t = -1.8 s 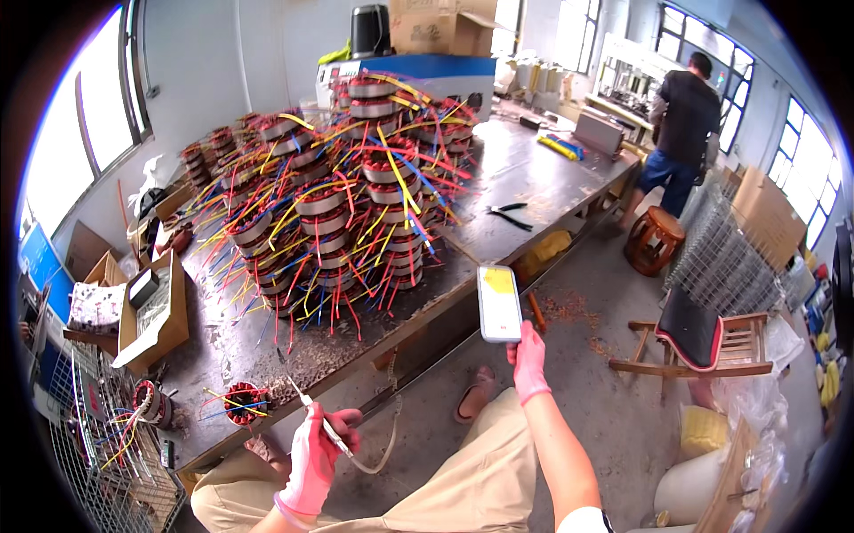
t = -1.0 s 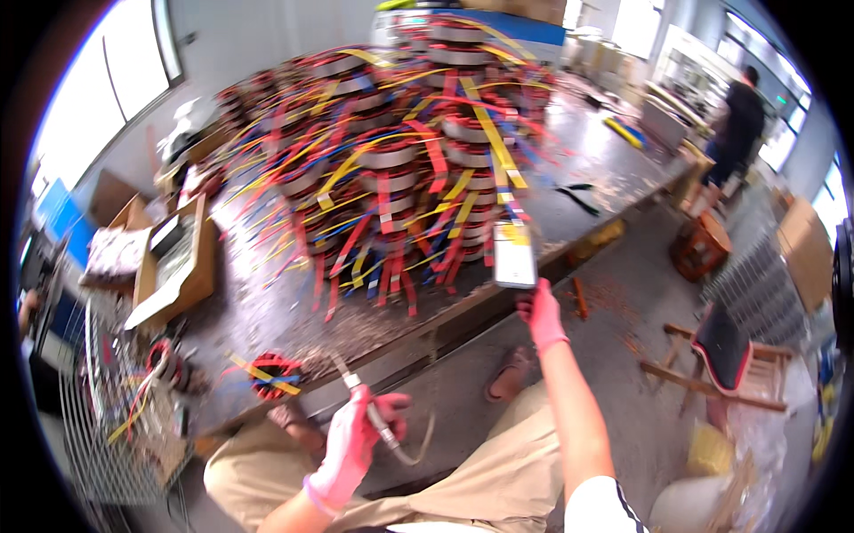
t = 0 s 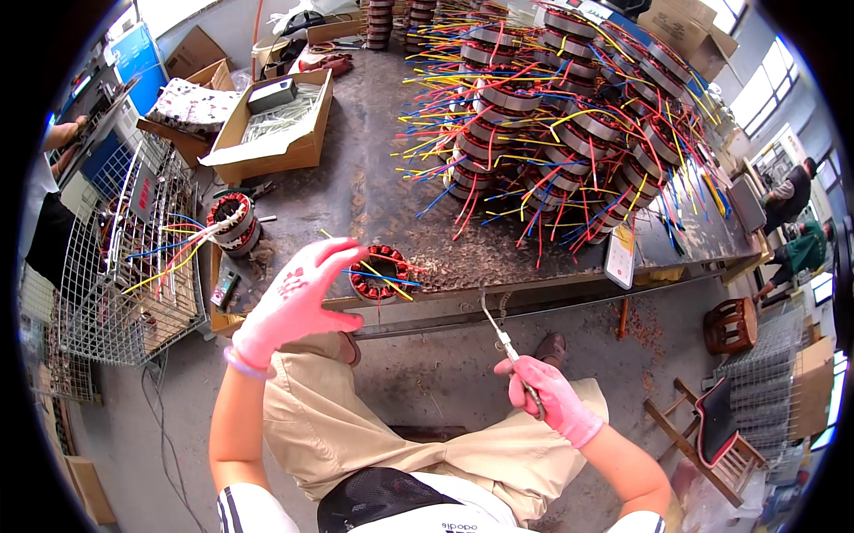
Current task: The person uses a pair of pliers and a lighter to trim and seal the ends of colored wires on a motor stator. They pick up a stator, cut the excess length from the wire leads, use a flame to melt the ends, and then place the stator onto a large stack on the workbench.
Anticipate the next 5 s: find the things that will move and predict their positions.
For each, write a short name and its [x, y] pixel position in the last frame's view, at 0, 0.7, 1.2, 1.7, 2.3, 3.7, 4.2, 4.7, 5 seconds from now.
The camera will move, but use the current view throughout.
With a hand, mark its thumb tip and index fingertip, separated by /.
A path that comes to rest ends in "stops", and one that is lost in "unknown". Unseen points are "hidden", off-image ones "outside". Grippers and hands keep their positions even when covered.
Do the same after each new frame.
slim gas torch with hose: [514, 357] [470, 370] [464, 371] [461, 372] stops
left hand: [349, 323]/[365, 250] [376, 313]/[393, 244] stops
right hand: [520, 359]/[498, 370] [473, 384]/[454, 380] [467, 385]/[450, 378] stops

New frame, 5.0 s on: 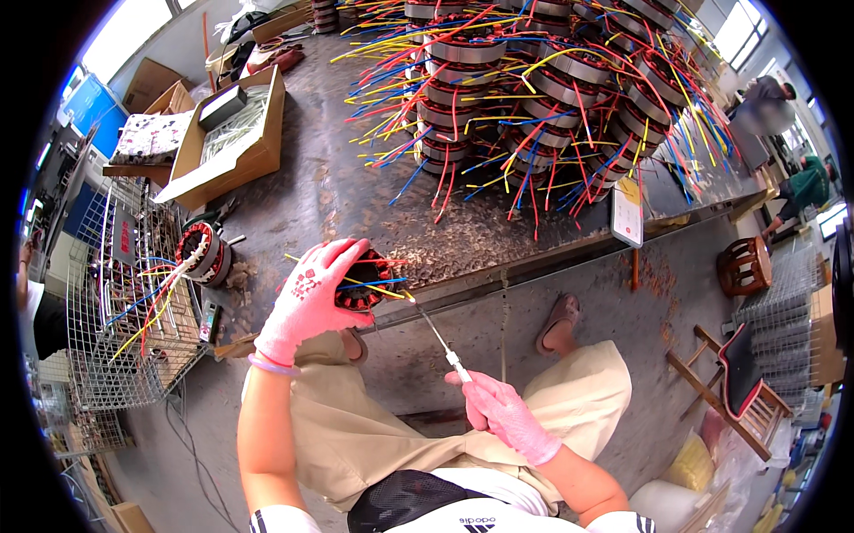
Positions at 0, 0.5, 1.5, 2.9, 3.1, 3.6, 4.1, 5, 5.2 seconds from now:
slim gas torch with hose: [459, 369] [458, 368] [452, 363] [447, 361] stops
left hand: [359, 318]/[366, 242] [359, 319]/[365, 241] [354, 321]/[365, 249] [350, 320]/[356, 266] [351, 321]/[357, 265] [354, 322]/[357, 251] stops

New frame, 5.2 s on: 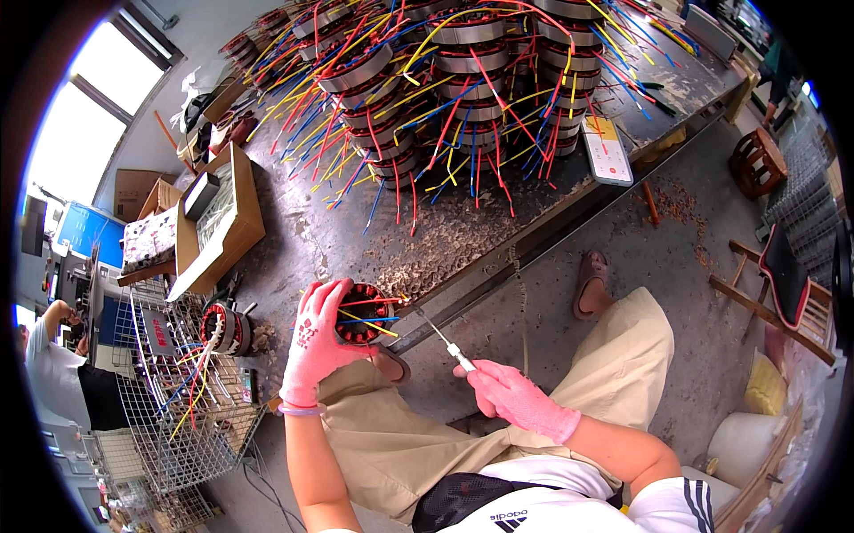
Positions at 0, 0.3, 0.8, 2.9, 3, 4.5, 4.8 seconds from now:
slim gas torch with hose: [462, 358] [461, 358] [461, 359] [542, 340] [542, 341] [460, 355] [459, 354]
motor stator with colored leads: [358, 313] [358, 313] [358, 314] [357, 341] [356, 341] [357, 314] [358, 312]
left hand: [368, 351]/[347, 281] [369, 352]/[346, 282] [369, 350]/[347, 282] [373, 403]/[337, 305] [372, 408]/[338, 305] [368, 351]/[347, 288] [370, 350]/[348, 287]
right hand: [473, 378]/[456, 376] [471, 376]/[454, 375] [472, 377]/[455, 376] [555, 359]/[530, 354] [554, 359]/[530, 354] [472, 372]/[453, 370] [471, 371]/[452, 371]

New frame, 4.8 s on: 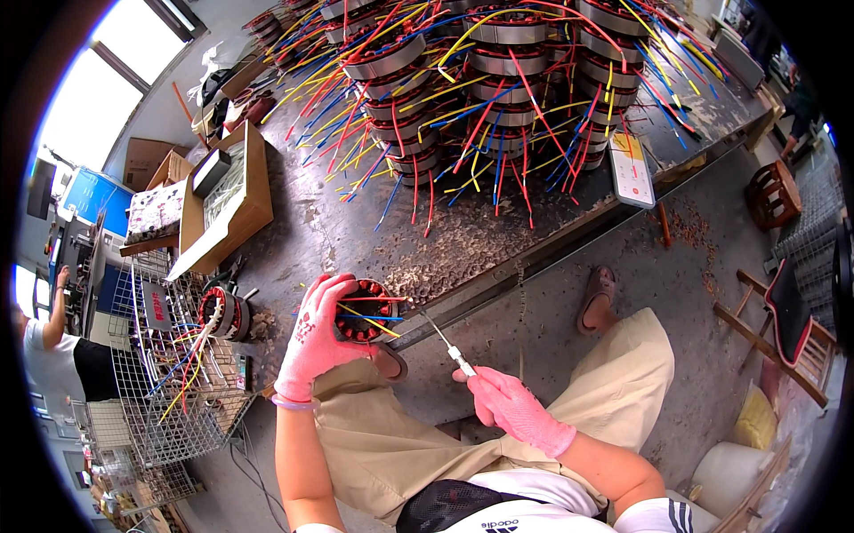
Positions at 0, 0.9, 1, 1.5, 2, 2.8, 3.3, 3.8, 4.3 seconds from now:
slim gas torch with hose: [462, 362] [461, 362] [460, 363] [462, 362] [510, 358] [633, 348] [643, 347] [651, 346] [650, 356]
motor stator with colored leads: [362, 309] [363, 310] [362, 311] [363, 310] [362, 317] [306, 255] [305, 225] [298, 222] [298, 222]
left hand: [371, 349]/[354, 284] [370, 349]/[353, 284] [370, 349]/[353, 284] [371, 349]/[355, 283] [376, 356]/[352, 291] [332, 275]/[290, 241] [323, 244]/[297, 214] [288, 118]/[266, 100] [423, 59]/[344, 25]
right hand: [473, 381]/[453, 379] [473, 381]/[454, 380] [472, 381]/[454, 380] [473, 381]/[454, 380] [522, 382]/[501, 372] [641, 369]/[617, 359] [645, 368]/[623, 354] [659, 367]/[640, 387] [654, 377]/[631, 384]

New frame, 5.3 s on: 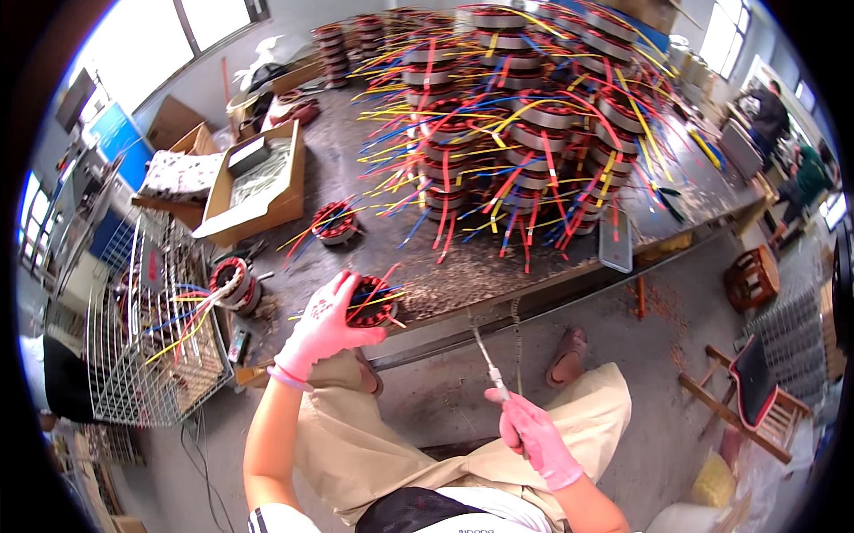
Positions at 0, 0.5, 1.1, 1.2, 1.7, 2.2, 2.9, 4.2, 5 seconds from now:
slim gas torch with hose: [499, 384] [496, 386] [490, 386] [489, 387] [489, 389] [487, 382] [484, 380] [498, 371] [481, 388]
left hand: [376, 336]/[351, 275] [402, 324]/[369, 270] [401, 299]/[369, 268] [400, 297]/[369, 268] [382, 290]/[370, 270] [380, 288]/[375, 274] [384, 299]/[366, 271] [368, 325]/[348, 273] [366, 342]/[356, 275]
right hand: [506, 404]/[485, 396] [504, 397]/[483, 396] [500, 399]/[480, 397] [501, 398]/[479, 398] [498, 399]/[477, 402] [495, 393]/[475, 394] [494, 391]/[472, 391] [510, 385]/[484, 384] [489, 401]/[468, 401]

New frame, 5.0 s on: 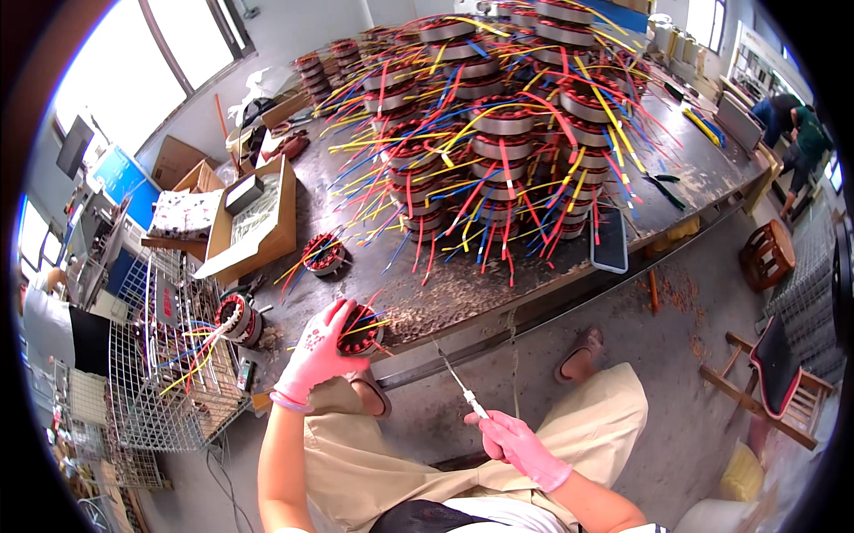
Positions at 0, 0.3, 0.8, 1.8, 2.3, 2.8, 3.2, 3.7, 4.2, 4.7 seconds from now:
slim gas torch with hose: [476, 405] [463, 409] [462, 407] [472, 407] [467, 403] [454, 407] stops
left hand: [366, 364]/[352, 301] [371, 360]/[356, 299] [365, 346]/[349, 297] [350, 315]/[327, 272] [375, 359]/[352, 300] [373, 357]/[355, 299] [372, 361]/[355, 299] stops
right hand: [483, 419]/[465, 418] [469, 424]/[456, 424] [471, 423]/[458, 420] [479, 422]/[465, 418] [475, 420]/[462, 416] [462, 421]/[448, 420] stops

